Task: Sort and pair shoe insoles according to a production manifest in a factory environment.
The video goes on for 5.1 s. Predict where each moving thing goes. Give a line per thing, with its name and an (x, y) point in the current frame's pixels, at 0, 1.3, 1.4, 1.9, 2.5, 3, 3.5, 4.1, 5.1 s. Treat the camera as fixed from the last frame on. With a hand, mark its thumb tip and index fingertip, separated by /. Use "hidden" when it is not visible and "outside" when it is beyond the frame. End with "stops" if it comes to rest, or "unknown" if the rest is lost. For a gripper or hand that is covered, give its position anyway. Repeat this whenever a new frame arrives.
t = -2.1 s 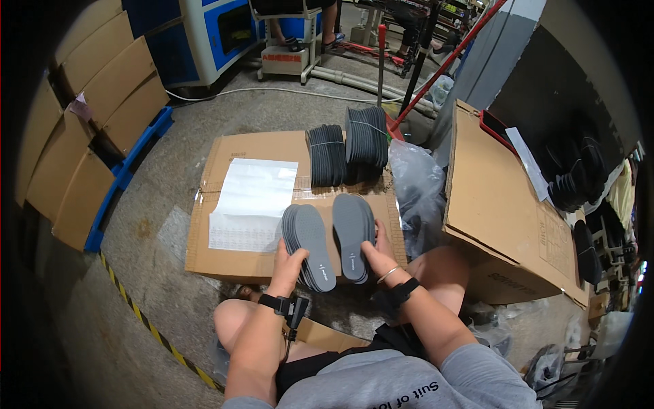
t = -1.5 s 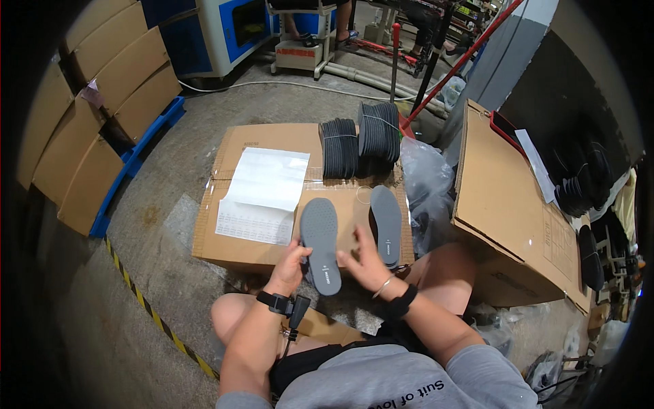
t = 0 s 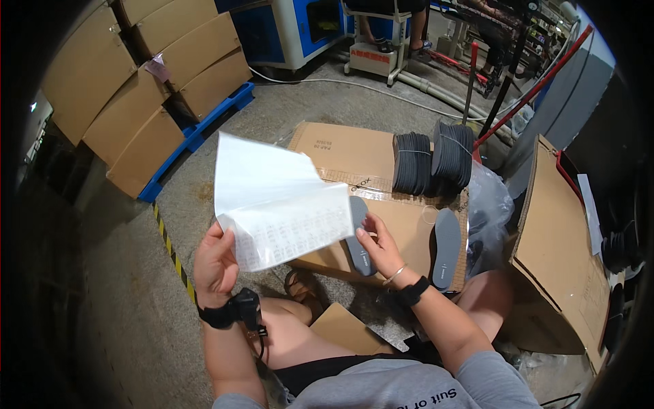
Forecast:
white label sheet: (278, 202) (366, 285) (364, 292) (374, 293) (364, 307) (359, 296) (368, 297) (374, 294) (375, 310)
left hand: (230, 230)/(237, 213) (290, 290)/(286, 273) (285, 291)/(283, 279) (323, 282)/(319, 280) (349, 293)/(354, 288) (351, 282)/(358, 286) (350, 279)/(358, 283) (346, 293)/(357, 283) (348, 303)/(366, 271)
right hand: (358, 234)/(369, 215) (427, 261)/(429, 244) (428, 261)/(431, 247) (426, 267)/(428, 259) (371, 301)/(375, 296) (358, 283)/(360, 276) (362, 286)/(359, 279) (356, 290)/(358, 285) (361, 257)/(363, 253)

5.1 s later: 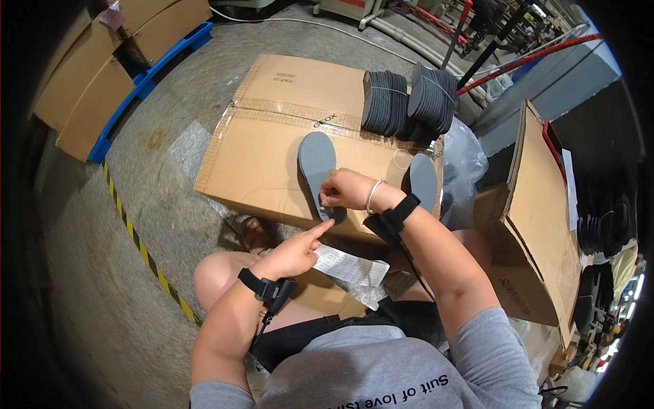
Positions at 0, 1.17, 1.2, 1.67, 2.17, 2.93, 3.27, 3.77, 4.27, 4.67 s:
white label sheet: (345, 266) (345, 267) (344, 268) (337, 269) (327, 247) (339, 265) (340, 267) (337, 267) (337, 259) (318, 243)
gray insole: (319, 177) (318, 173) (317, 174) (323, 168) (366, 168) (366, 168) (366, 168) (366, 168) (366, 168) hidden
gray insole: hidden hidden hidden hidden (317, 175) (317, 175) (317, 175) (317, 175) (331, 164) (369, 167)
left hand: (313, 257)/(332, 220) (312, 260)/(327, 227) (312, 259)/(326, 229) (314, 256)/(320, 252) (304, 230)/(309, 229) (315, 246)/(326, 232) (316, 245)/(322, 225) (316, 245)/(325, 223) (309, 240)/(315, 241) (303, 225)/(311, 223)
right hand: (326, 203)/(328, 199) (315, 202)/(324, 180) (315, 203)/(326, 178) (317, 192)/(335, 173) (323, 237)/(322, 222) (325, 198)/(328, 194) (319, 204)/(321, 201) (318, 204)/(319, 197) (328, 192)/(339, 174) (327, 241)/(329, 229)

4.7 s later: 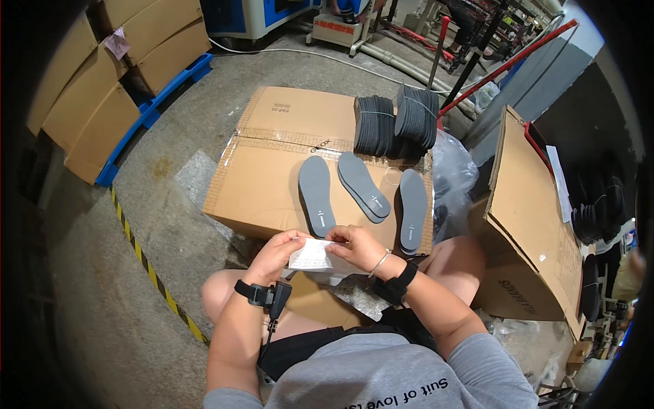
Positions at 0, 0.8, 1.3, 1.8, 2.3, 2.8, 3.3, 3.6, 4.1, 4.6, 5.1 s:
white label sheet: (319, 257) (338, 267) (338, 273) (338, 274) (329, 261) (323, 257) (333, 275) (335, 277) (336, 278) (337, 260) (325, 258)
gray insole: (317, 196) (317, 196) (317, 196) (316, 195) (362, 185) (362, 185) (362, 185) (362, 185) (362, 185) hidden hidden
gray insole: hidden hidden hidden hidden (317, 198) (317, 198) (317, 198) (317, 198) (316, 196) (355, 180) (360, 184)
left hand: (305, 241)/(312, 238) (318, 255)/(324, 246) (318, 258)/(324, 237) (318, 258)/(322, 238) (309, 248)/(312, 247) (306, 242)/(309, 241) (317, 258)/(324, 239) (316, 259)/(324, 239) (316, 259)/(322, 239) (309, 246)/(317, 235) (310, 245)/(314, 237)
right hand: (327, 254)/(329, 244) (329, 224)/(332, 222) (320, 222)/(322, 217) (313, 217)/(322, 199) (336, 241)/(338, 227) (330, 251)/(327, 243) (323, 224)/(324, 219) (320, 225)/(320, 220) (315, 220)/(319, 200) (346, 214)/(356, 193) (325, 251)/(328, 244)

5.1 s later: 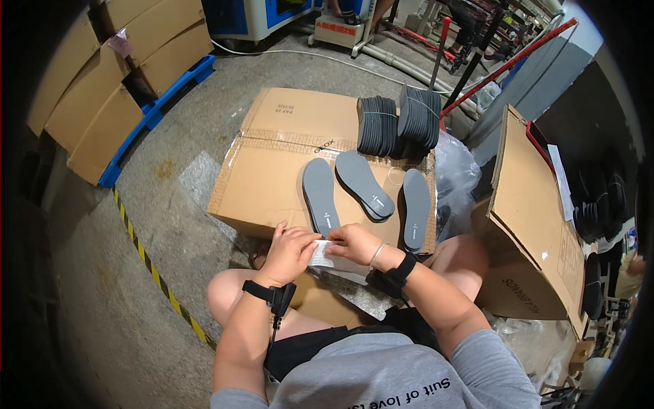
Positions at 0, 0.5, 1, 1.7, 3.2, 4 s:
white label sheet: (329, 258) (324, 257) (343, 270) (342, 272) (321, 259) (335, 273)
left hand: (314, 245)/(317, 236) (314, 243)/(317, 244) (322, 257)/(329, 241) (321, 259)/(328, 241) (316, 244)/(317, 242) (324, 260)/(328, 243)
right hand: (329, 250)/(331, 244) (335, 251)/(329, 240) (329, 221)/(330, 216) (326, 226)/(325, 221) (336, 247)/(331, 239) (325, 223)/(326, 217)

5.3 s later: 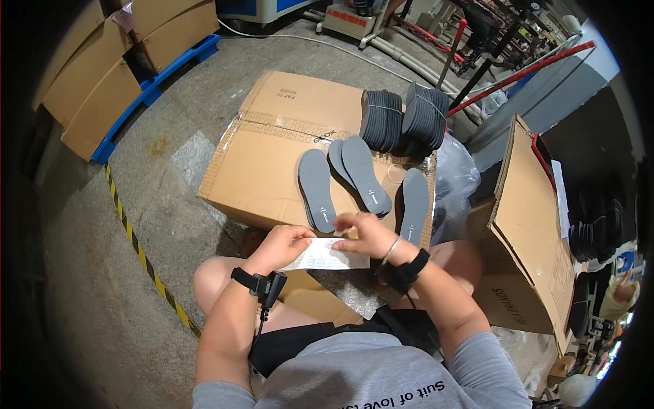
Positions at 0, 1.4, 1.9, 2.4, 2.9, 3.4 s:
gray insole: (317, 190) (317, 190) (317, 190) (315, 185) (359, 172) (359, 172)
left hand: (309, 243)/(312, 241) (320, 253)/(327, 236) (319, 255)/(325, 235) (319, 256)/(323, 237) (312, 246)/(314, 243) (315, 242)/(316, 240)
right hand: (336, 244)/(339, 224) (329, 215)/(330, 214) (320, 215)/(320, 212) (316, 213)/(319, 198) (345, 217)/(351, 201) (328, 243)/(326, 235)

